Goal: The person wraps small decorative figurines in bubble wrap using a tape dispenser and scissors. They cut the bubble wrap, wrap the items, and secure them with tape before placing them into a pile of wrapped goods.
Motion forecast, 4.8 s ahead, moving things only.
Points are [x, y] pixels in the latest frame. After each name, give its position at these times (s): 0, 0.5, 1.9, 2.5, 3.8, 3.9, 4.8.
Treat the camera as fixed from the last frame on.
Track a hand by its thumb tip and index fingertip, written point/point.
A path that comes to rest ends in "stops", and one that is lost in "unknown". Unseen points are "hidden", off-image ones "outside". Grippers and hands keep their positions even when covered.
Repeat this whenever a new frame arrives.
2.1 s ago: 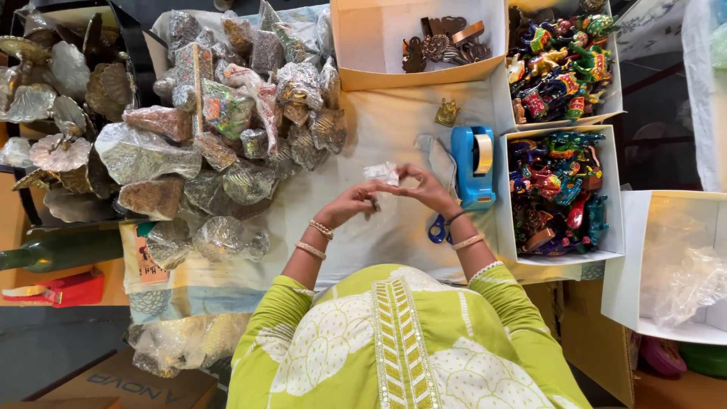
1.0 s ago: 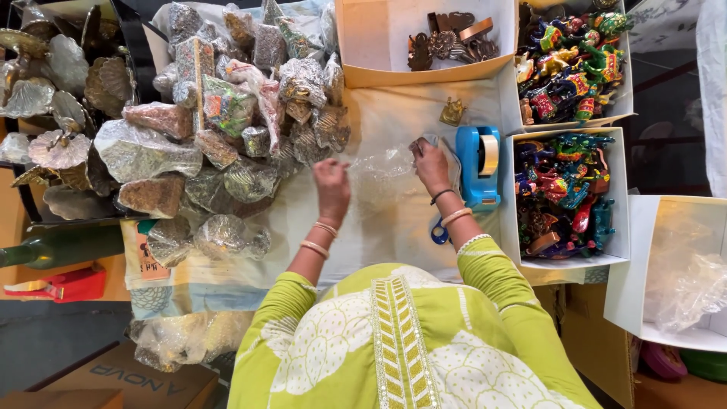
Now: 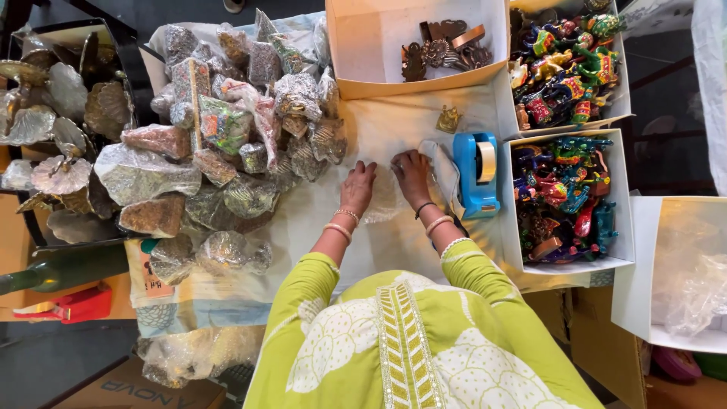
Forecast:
clear plastic wrap sheet: [384, 191] [384, 192] [387, 184] [406, 158] stops
small gold figurine: [448, 119] [448, 119] [437, 115] [407, 143] hidden hidden [399, 178]
white wiping cloth: [443, 169] [443, 169] [443, 169] [443, 169] [366, 181] [365, 173] [411, 164]
left hand: [371, 175]/[375, 164] [363, 178]/[371, 168] [371, 206]/[362, 182] [378, 177]/[380, 165] [373, 174]/[387, 169] [372, 171]/[386, 166] [406, 180]/[406, 171]
right hand: [392, 167]/[393, 161] [396, 165]/[398, 161] [421, 128]/[437, 104] [420, 141]/[415, 131] [367, 190]/[365, 173] [369, 190]/[366, 172] [439, 152]/[422, 150]

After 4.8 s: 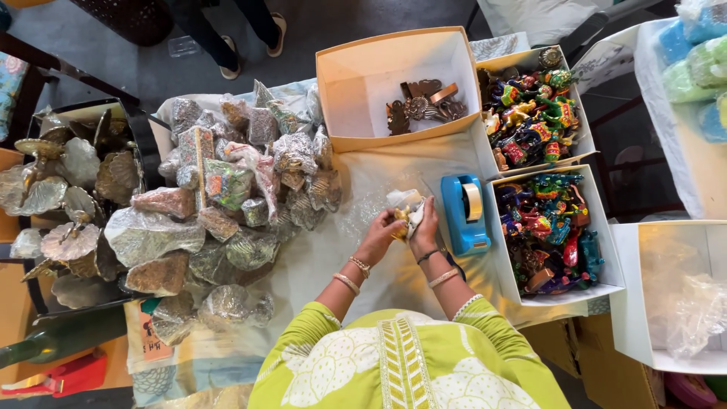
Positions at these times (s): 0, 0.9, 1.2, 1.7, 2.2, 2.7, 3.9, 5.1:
clear plastic wrap sheet: [367, 212] [367, 212] [367, 212] [367, 212] [367, 212] [367, 212] [363, 197] [371, 195]
small gold figurine: [400, 224] [387, 215] [389, 214] [389, 219] [387, 221] [395, 225] [379, 217] [380, 215]
white wiping cloth: [410, 209] [491, 245] [475, 238] [457, 233] stops
left hand: [406, 225]/[406, 216] [383, 218]/[384, 212] [385, 218]/[385, 213] [387, 223]/[386, 217] [385, 222]/[386, 218] [384, 232]/[384, 224] [362, 257]/[366, 250] [366, 248]/[366, 243]
right hand: [435, 197]/[418, 196] [458, 249]/[461, 247] [439, 242]/[434, 233] [449, 237]/[444, 226] [437, 229]/[435, 215] [398, 232]/[402, 216] [400, 231]/[398, 210] [389, 230]/[387, 209]

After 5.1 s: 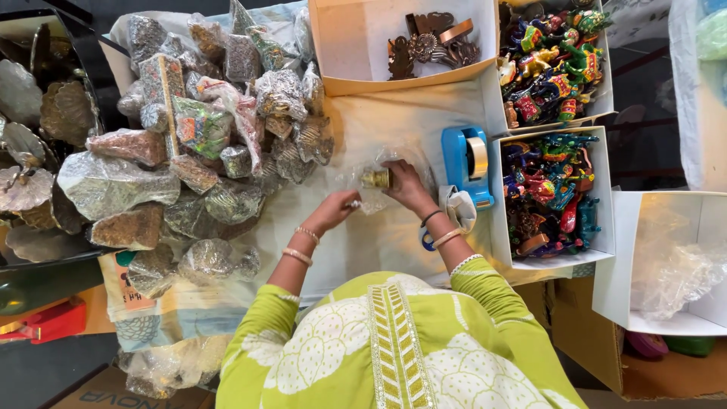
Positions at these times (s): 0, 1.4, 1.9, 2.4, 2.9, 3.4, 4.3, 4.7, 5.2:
clear plastic wrap sheet: [381, 176] [370, 194] [380, 191] [390, 173] [392, 170] [386, 168] [373, 191] [370, 185] [375, 182]
small gold figurine: [377, 178] [369, 194] [369, 194] [382, 184] [386, 186] [385, 182] [377, 179] stops
left hand: [357, 207]/[357, 202] [329, 192]/[318, 185] [340, 202]/[340, 191] [381, 195]/[382, 178] [377, 194]/[383, 173] [380, 193]/[380, 180] [348, 183]/[352, 161] [352, 176]/[352, 173] [378, 200]/[382, 184]
right hand: [383, 189]/[382, 165] [394, 186]/[409, 169] [418, 170]/[426, 154] [403, 197]/[407, 171] [403, 199]/[405, 171] [401, 159]/[414, 134] [393, 198]/[382, 185] [390, 196]/[379, 185] [389, 193]/[384, 178]

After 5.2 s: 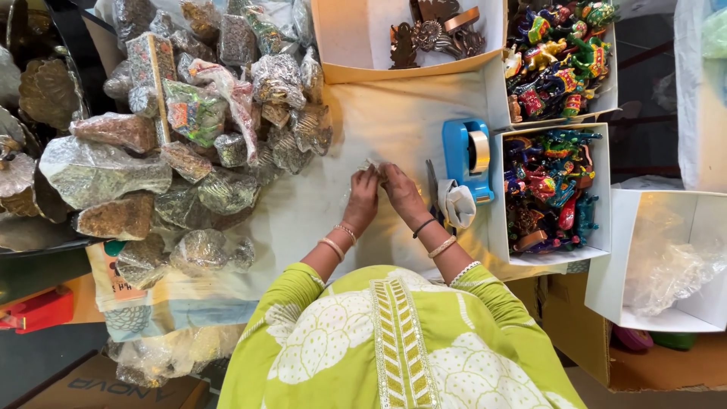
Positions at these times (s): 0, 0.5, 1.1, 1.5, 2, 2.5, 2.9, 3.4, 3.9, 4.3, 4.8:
clear plastic wrap sheet: [370, 170] [370, 172] [375, 180] [375, 179] [377, 181] [377, 176] [367, 184] [370, 179] [386, 175] [381, 169] [382, 176]
left hand: [373, 189]/[377, 173] [368, 201]/[376, 183] [368, 175]/[374, 163] [369, 173]/[373, 169] [374, 171]/[377, 167] [373, 171]/[377, 166] [353, 176]/[349, 170] [365, 189]/[362, 184] [389, 184]/[384, 172] [390, 196]/[382, 174] [374, 170]/[362, 154]

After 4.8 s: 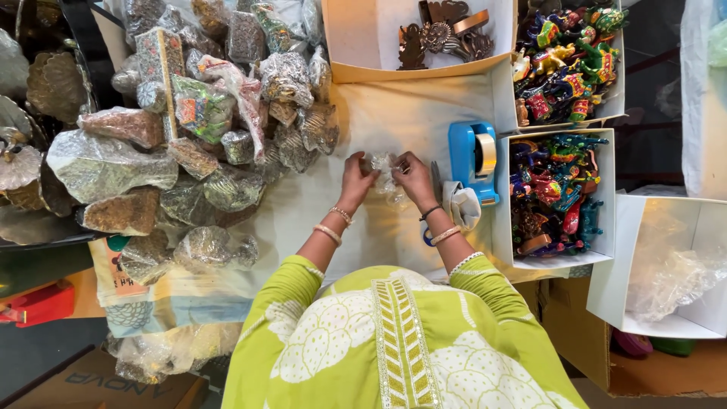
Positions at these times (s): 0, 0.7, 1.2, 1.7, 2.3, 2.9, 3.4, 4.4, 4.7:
left hand: [378, 170]/[366, 154] [382, 171]/[389, 164] [383, 172]/[387, 168] [386, 175]/[389, 171] [385, 173]/[390, 169] [383, 178]/[388, 172] [385, 179]/[386, 171] [400, 184]/[399, 170] [398, 184]/[399, 169]
right hand: [393, 169]/[397, 164] [392, 167]/[397, 160] [393, 174]/[393, 170] [411, 186]/[410, 186] [396, 197]/[399, 183] [392, 179]/[394, 164] [394, 174]/[394, 169] [403, 183]/[400, 172] [400, 188]/[396, 173]

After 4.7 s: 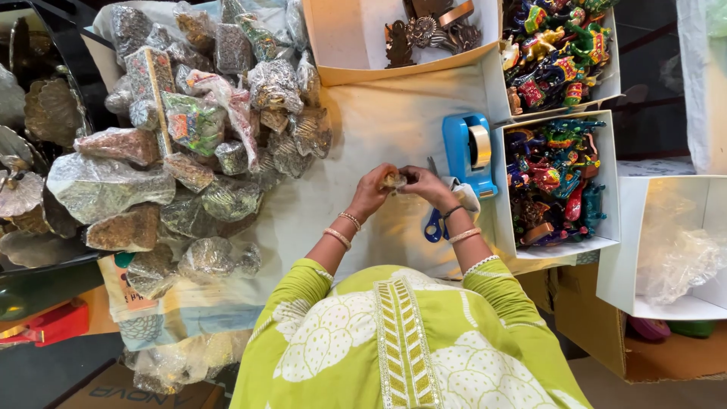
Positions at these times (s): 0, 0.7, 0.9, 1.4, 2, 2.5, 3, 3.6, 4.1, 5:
right hand: [398, 191]/[394, 176] [396, 186]/[400, 169] [396, 185]/[398, 177] [395, 182]/[397, 177] [397, 186]/[394, 175] [405, 173]/[399, 163] [495, 190]/[496, 184] [482, 188]/[488, 186] [489, 197]/[491, 192] [485, 204]/[485, 205]

